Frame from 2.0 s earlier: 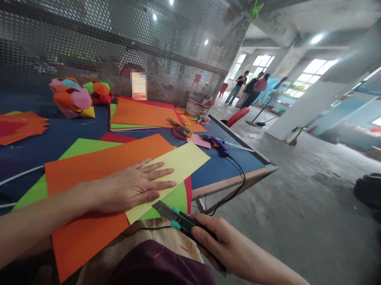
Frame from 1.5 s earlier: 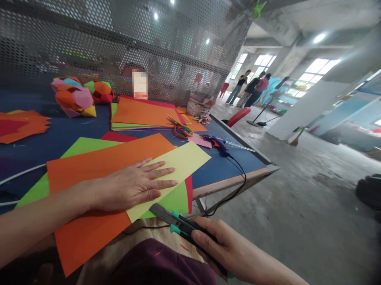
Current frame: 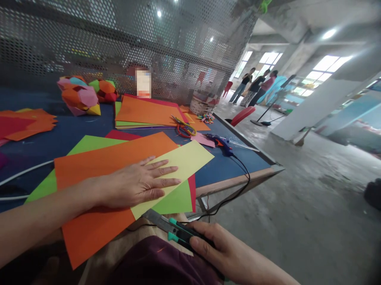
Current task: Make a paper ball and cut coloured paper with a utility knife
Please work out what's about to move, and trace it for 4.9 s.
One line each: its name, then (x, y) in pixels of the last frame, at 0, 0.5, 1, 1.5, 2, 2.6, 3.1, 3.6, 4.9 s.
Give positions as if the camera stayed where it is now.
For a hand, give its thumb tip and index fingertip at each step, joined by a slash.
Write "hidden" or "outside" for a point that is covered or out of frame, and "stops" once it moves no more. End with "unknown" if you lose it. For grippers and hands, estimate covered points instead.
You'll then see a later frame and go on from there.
black and green utility knife: (182, 235) (180, 236) (184, 248) (231, 171) (223, 158) (218, 146) (213, 146) (209, 150) (209, 150)
pale yellow paper strip: (179, 172) (178, 172) (179, 172) (169, 174) (169, 173) (170, 171) (120, 160) (127, 154) (143, 159)
pale yellow paper strip: hidden hidden hidden hidden hidden hidden (120, 162) (124, 155) (104, 141)
right hand: (187, 239)/(185, 253) (184, 240)/(185, 254) (188, 255)/(190, 264) (231, 172)/(225, 178) (222, 162)/(221, 155) (215, 152)/(215, 145) (214, 152)/(214, 146) (159, 171)/(154, 151) (161, 160)/(153, 158)

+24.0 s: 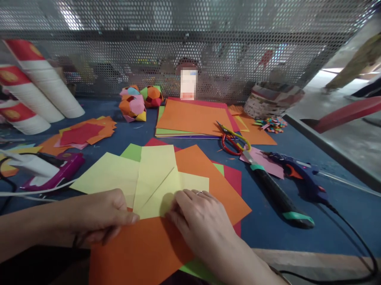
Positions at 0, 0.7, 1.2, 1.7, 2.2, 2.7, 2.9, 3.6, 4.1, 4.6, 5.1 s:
black and green utility knife: (273, 191) (273, 191) (265, 176) (254, 195) (243, 237) (273, 265) (275, 276) (276, 282) (284, 273) (301, 269) (279, 277)
pale yellow paper strip: (157, 180) (162, 179) (164, 179) (165, 182) (170, 195) (203, 196) (201, 195) (205, 193) (206, 195) (207, 194) (208, 192)
right hand: (175, 209)/(176, 213) (197, 198)/(196, 200) (268, 184)/(269, 179) (264, 191)/(242, 191) (242, 249)/(227, 227) (270, 273)/(255, 246) outside/(255, 257) outside/(252, 258) (284, 284)/(263, 248) outside/(280, 248) outside/(256, 255)

